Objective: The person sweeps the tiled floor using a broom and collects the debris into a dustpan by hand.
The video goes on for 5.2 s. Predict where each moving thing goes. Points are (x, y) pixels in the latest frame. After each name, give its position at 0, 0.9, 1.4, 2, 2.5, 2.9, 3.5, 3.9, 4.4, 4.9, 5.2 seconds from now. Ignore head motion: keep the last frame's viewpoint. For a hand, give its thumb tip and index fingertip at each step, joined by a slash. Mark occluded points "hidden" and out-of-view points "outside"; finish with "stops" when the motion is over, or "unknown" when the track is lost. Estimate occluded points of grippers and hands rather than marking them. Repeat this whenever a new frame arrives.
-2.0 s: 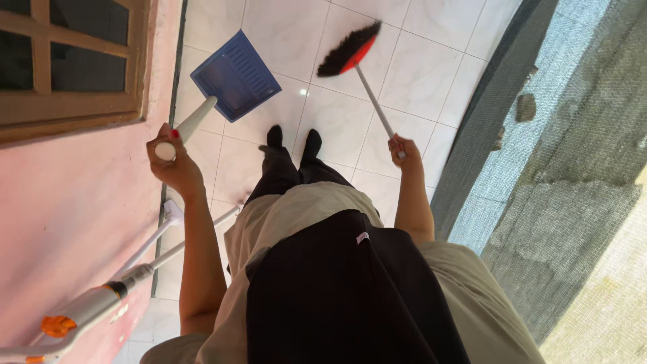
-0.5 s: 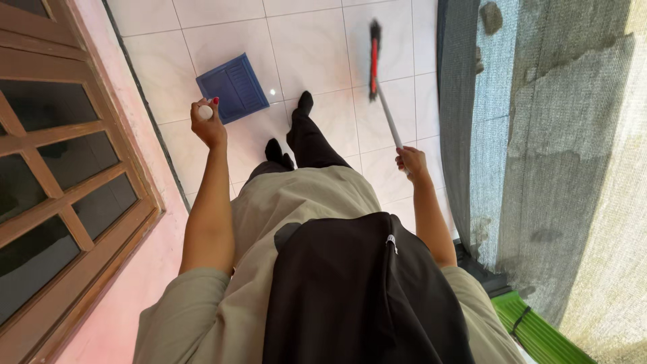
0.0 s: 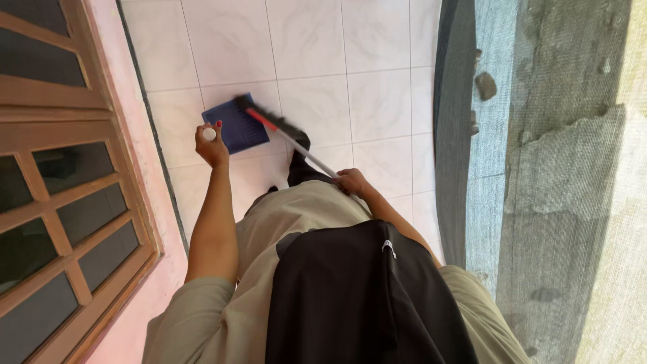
blue long-handled dustpan: (236, 125) (198, 17) outside outside outside outside outside outside outside outside outside
red and black broom: (268, 123) (274, 28) outside outside outside outside outside outside outside outside outside
left hand: (219, 121)/(210, 125) (190, 25)/(182, 31) outside outside outside outside outside outside outside outside outside
right hand: (336, 179)/(338, 175) (325, 94)/(327, 99) (360, 57)/(359, 60) (310, 4)/(313, 8) outside outside outside outside outside outside outside

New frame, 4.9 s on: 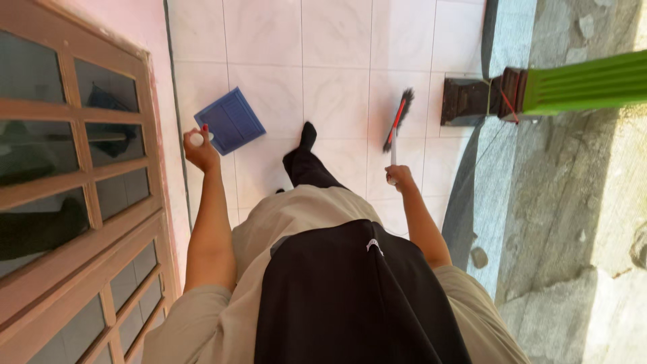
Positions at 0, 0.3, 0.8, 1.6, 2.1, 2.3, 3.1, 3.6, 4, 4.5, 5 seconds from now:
blue long-handled dustpan: (231, 121) (243, 81) (221, 11) outside outside outside outside outside outside outside outside
red and black broom: (397, 121) (332, 84) (296, 19) outside outside outside outside outside outside outside outside
left hand: (204, 126)/(199, 132) (219, 78)/(212, 85) (207, 21)/(200, 28) outside outside outside outside outside outside outside outside
right hand: (384, 173)/(385, 175) (353, 152)/(351, 148) (373, 113)/(374, 114) (321, 11)/(323, 18) outside outside outside outside outside outside outside

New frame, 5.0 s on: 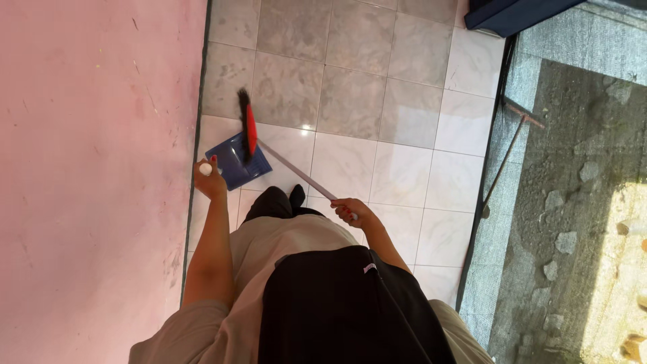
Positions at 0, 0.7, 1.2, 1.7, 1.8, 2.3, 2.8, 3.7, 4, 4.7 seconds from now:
blue long-handled dustpan: (237, 162) (231, 56) (217, 20) (221, 35) (219, 35) (204, 60) (204, 126) (204, 152) (204, 172) (199, 164)
red and black broom: (252, 133) (365, 34) outside outside outside outside (225, 12) (209, 83) (222, 39) (213, 131)
left hand: (213, 155)/(207, 161) (197, 72)/(194, 80) (199, 67)/(201, 77) (206, 73)/(209, 84) (207, 78)/(210, 88) (208, 117)/(214, 122) (199, 150)/(206, 158) (201, 182)/(209, 188) (204, 205)/(212, 209) (205, 187)/(210, 193)
right hand: (332, 199)/(334, 205) (381, 89)/(380, 100) outside (322, 13)/(326, 16) (321, 2)/(324, 6) (288, 31)/(294, 34) (303, 4)/(308, 9) (300, 31)/(308, 37) (273, 43)/(280, 44) (300, 70)/(304, 75)

